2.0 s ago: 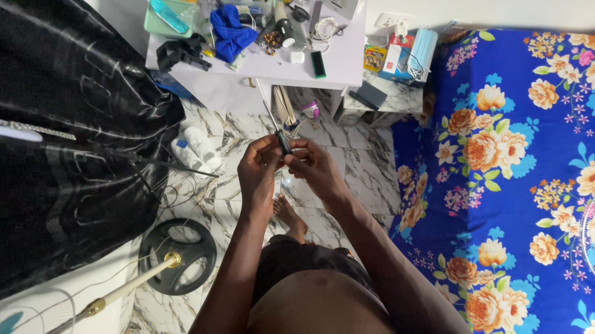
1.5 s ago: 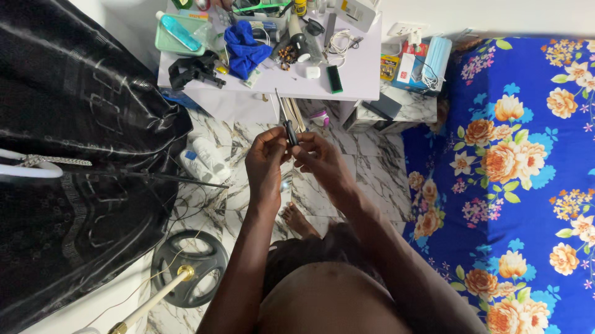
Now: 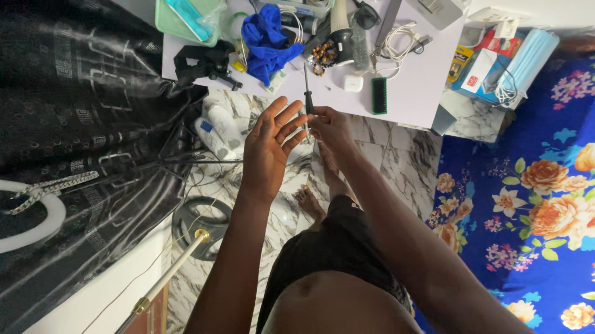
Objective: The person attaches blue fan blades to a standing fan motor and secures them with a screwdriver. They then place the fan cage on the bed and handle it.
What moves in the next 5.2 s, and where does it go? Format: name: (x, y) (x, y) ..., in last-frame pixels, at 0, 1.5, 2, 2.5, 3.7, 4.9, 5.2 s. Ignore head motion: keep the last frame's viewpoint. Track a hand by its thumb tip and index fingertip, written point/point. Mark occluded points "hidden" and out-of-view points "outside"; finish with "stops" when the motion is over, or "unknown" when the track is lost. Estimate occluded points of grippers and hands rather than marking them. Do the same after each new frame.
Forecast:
black-handled screwdriver: (308, 96) (311, 75) (310, 71) (310, 71) (310, 71) (310, 71) hidden
left hand: (264, 114)/(284, 100) (295, 104)/(307, 95) (287, 123)/(298, 103) (265, 174)/(279, 145) (436, 310)/(450, 292) outside outside
right hand: (308, 120)/(309, 115) (322, 94)/(324, 88) (322, 101)/(319, 93) (318, 164)/(314, 148) outside/(478, 327) outside outside

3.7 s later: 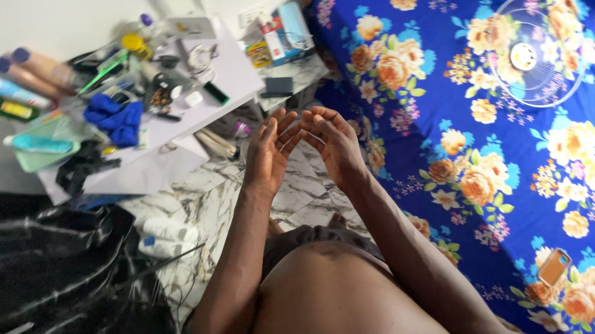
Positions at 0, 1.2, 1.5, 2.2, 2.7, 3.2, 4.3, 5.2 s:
left hand: (272, 120)/(282, 110) (484, 124)/(482, 123) (508, 103)/(508, 105) (523, 58)/(522, 65) (524, 48)/(526, 56) (549, 31)/(550, 38) outside outside
right hand: (320, 119)/(315, 112) (523, 138)/(514, 130) (548, 127)/(539, 119) (559, 90)/(549, 88) (560, 84)/(550, 84) (583, 70)/(574, 69) (565, 61)/(552, 62) (498, 76)/(484, 76)

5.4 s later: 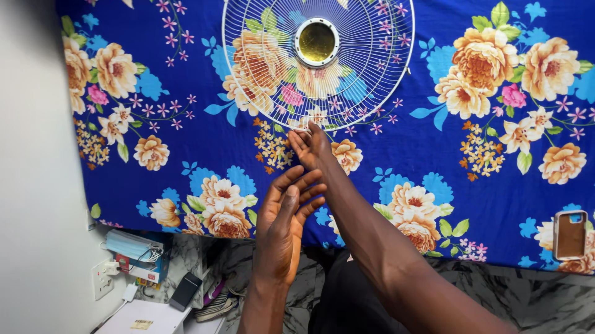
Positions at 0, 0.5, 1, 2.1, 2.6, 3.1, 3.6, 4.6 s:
white wire fan cage: (318, 43) (317, 46) (309, 95) (318, 170) (329, 194) (342, 216) (310, 260) (362, 297)
left hand: (291, 187)/(302, 169) (288, 210)/(295, 191) (257, 206)/(254, 193) (301, 237)/(286, 216) (339, 278)/(314, 255) (265, 261)/(269, 241) (255, 321)/(260, 310) outside/(312, 329)
right hand: (310, 121)/(296, 130) (320, 126)/(315, 129) (332, 182)/(326, 180) (282, 250)/(284, 220) (277, 253)/(280, 219) (318, 280)/(321, 270) (363, 330)/(351, 322) outside

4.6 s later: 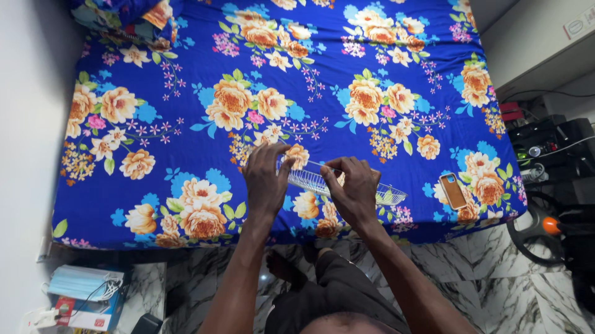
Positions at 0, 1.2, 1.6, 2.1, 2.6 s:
white wire fan cage: (319, 184) (329, 163) (335, 162) (333, 177) (309, 296)
left hand: (295, 159)/(288, 147) (315, 147)/(310, 146) (325, 149)/(317, 150) (326, 185)/(321, 185) (304, 306)/(294, 297)
right hand: (321, 170)/(327, 169) (328, 144)/(328, 142) (337, 147)/(332, 145) (339, 176)/(334, 174) (310, 283)/(303, 278)

